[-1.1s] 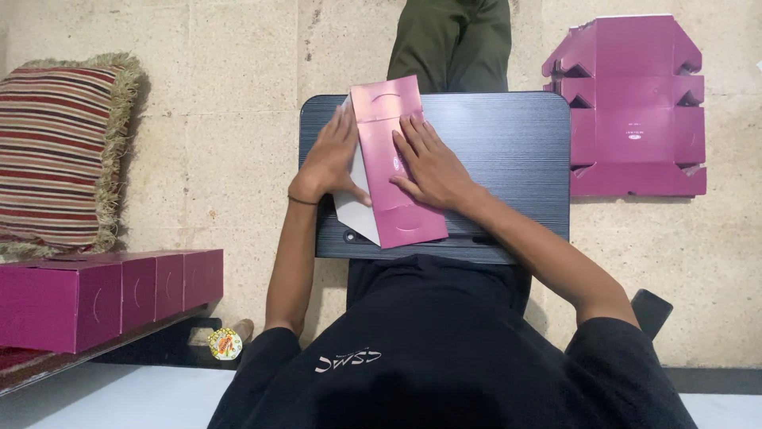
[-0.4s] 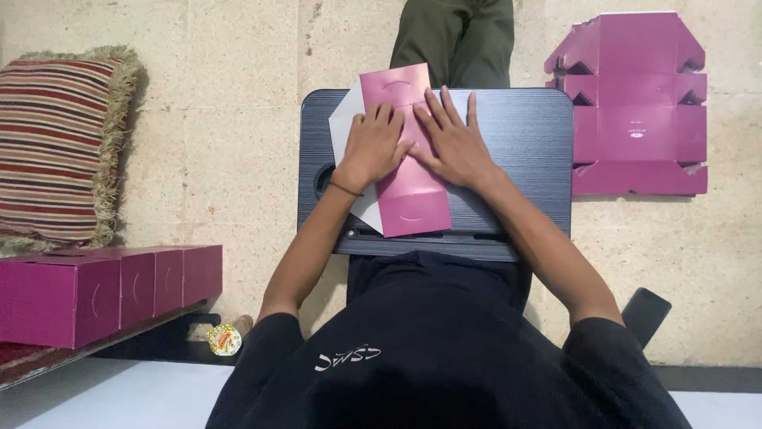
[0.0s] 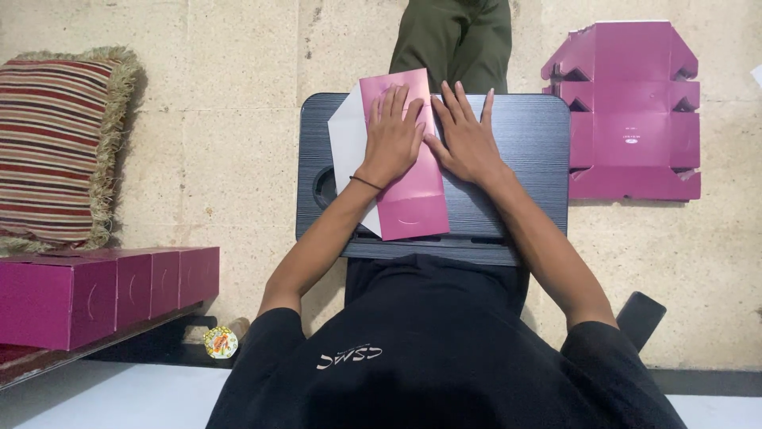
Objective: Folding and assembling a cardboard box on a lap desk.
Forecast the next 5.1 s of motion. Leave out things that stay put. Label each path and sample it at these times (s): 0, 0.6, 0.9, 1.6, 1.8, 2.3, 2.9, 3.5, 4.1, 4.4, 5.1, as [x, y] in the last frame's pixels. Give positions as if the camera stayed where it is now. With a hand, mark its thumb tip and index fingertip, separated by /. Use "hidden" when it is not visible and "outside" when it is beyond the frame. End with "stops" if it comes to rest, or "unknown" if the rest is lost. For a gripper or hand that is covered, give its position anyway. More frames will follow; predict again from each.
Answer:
magenta cardboard box blank: [396, 156] [400, 163] [400, 166] [400, 170] [400, 170] [401, 168] [400, 168] [402, 171] [403, 172] [385, 153] [384, 152]
left hand: [424, 124]/[422, 103] [432, 139]/[440, 109] [435, 142]/[444, 112] [429, 141]/[443, 114] [425, 140]/[443, 114] [427, 140]/[441, 114] [427, 139]/[441, 113] [431, 144]/[439, 130] [432, 140]/[443, 120] [406, 117]/[415, 86] [403, 114]/[410, 83]
right hand: [423, 137]/[432, 98] [436, 127]/[436, 96] [439, 125]/[445, 91] [442, 124]/[455, 90] [442, 121]/[456, 90] [444, 115]/[457, 91] [442, 127]/[453, 89] [435, 199]/[431, 112] [430, 201]/[431, 111] [419, 172]/[433, 110] [421, 206]/[417, 123]

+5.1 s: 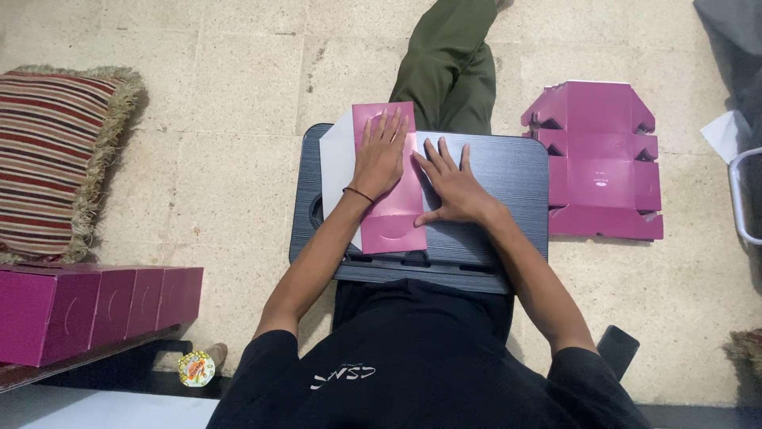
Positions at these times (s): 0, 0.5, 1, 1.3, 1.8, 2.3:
magenta cardboard box blank: [381, 179] [380, 177] [381, 176] [382, 172] [389, 169] [398, 168]
left hand: [400, 145]/[408, 119] [400, 146]/[408, 118] [408, 149]/[403, 121] [413, 155]/[405, 123] [390, 128]/[375, 100] [402, 143]/[406, 118]
right hand: [414, 231]/[413, 155] [411, 234]/[410, 157] [406, 198]/[411, 152] [410, 190]/[414, 149] [413, 187]/[419, 147] [426, 175]/[424, 143]

